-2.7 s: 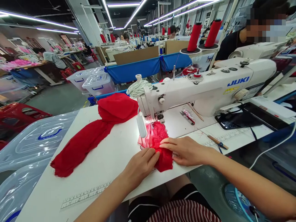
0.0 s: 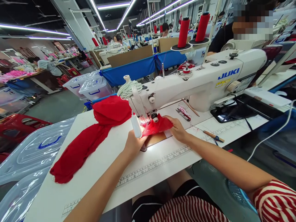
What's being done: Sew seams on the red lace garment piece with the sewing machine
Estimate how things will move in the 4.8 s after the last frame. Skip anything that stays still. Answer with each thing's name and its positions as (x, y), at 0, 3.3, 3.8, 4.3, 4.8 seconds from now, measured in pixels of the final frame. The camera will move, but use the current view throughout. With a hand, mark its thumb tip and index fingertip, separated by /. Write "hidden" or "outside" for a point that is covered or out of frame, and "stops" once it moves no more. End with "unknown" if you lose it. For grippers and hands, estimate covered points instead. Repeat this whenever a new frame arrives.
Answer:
red lace garment piece: (156, 126) (156, 137) (156, 136) stops
left hand: (148, 136)/(143, 139) (158, 150)/(152, 134) (158, 150)/(152, 134) (159, 153)/(152, 136) (157, 149)/(151, 134)
right hand: (163, 122)/(160, 124) (160, 134)/(159, 136) (159, 134)/(159, 136) (160, 133)/(163, 135) (159, 134)/(162, 135)

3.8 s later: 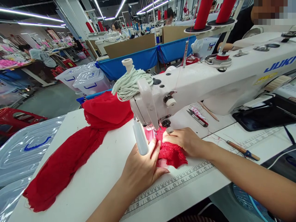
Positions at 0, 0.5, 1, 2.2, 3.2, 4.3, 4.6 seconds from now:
left hand: (170, 168)/(160, 143) (171, 173)/(161, 146) (168, 166)/(159, 144) (162, 146)/(149, 153) (150, 149)/(154, 154) (171, 172)/(160, 147) (171, 170)/(160, 146)
right hand: (170, 145)/(169, 146) (171, 143)/(175, 147) (171, 145)/(175, 148) (170, 150)/(167, 142) (178, 142)/(166, 144) (175, 141)/(173, 146) (175, 141)/(172, 145)

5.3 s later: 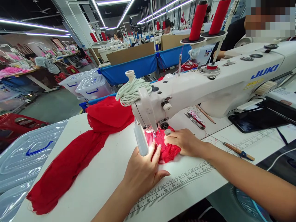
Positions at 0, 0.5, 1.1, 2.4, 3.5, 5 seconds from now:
red lace garment piece: (163, 146) (162, 143) (162, 142) (161, 144) (160, 142) (158, 137)
left hand: (171, 170)/(159, 146) (171, 171)/(161, 147) (169, 166)/(159, 144) (165, 169)/(156, 146) (166, 166)/(157, 146) (162, 148)/(157, 149)
right hand: (173, 144)/(170, 147) (175, 144)/(172, 145) (177, 142)/(170, 144) (175, 144)/(168, 146) (176, 144)/(171, 146) (174, 138)/(172, 141)

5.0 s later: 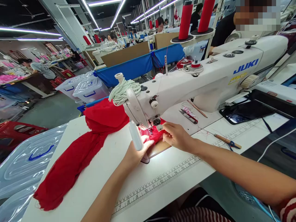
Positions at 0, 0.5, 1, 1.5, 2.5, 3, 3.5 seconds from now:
left hand: (156, 143)/(151, 145) (146, 147)/(154, 146) (163, 158)/(157, 145) (167, 165)/(157, 145) (166, 164)/(156, 144) (165, 163)/(156, 143) (162, 159)/(154, 141)
right hand: (167, 133)/(165, 136) (167, 137)/(164, 140) (170, 138)/(168, 142) (170, 137)/(168, 141) (169, 138)/(167, 142) (167, 137)/(166, 141) (166, 134)/(166, 138)

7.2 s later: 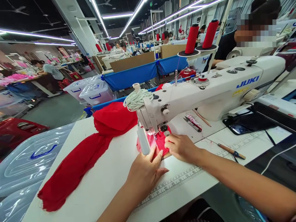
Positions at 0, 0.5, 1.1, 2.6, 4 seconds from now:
red lace garment piece: (156, 142) (156, 141) (157, 139) (155, 138) (153, 136)
left hand: (168, 168)/(161, 152) (171, 170)/(163, 151) (169, 166)/(161, 147) (169, 162)/(160, 144) (170, 161)/(158, 143)

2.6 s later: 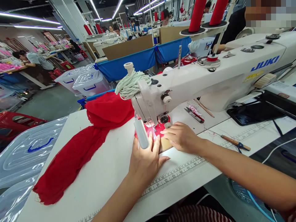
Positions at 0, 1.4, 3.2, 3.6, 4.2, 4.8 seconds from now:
red lace garment piece: (154, 130) (152, 129) (146, 129) (144, 131) (118, 189) (155, 167)
left hand: (169, 155)/(160, 137) (170, 155)/(157, 136) (152, 143)/(145, 128) (156, 149)/(145, 143) (105, 192)/(98, 194) (151, 172)/(152, 151)
right hand: (171, 138)/(165, 139) (170, 136)/(164, 140) (170, 137)/(165, 143) (172, 137)/(165, 142) (170, 150)/(163, 154) (166, 156)/(169, 157)

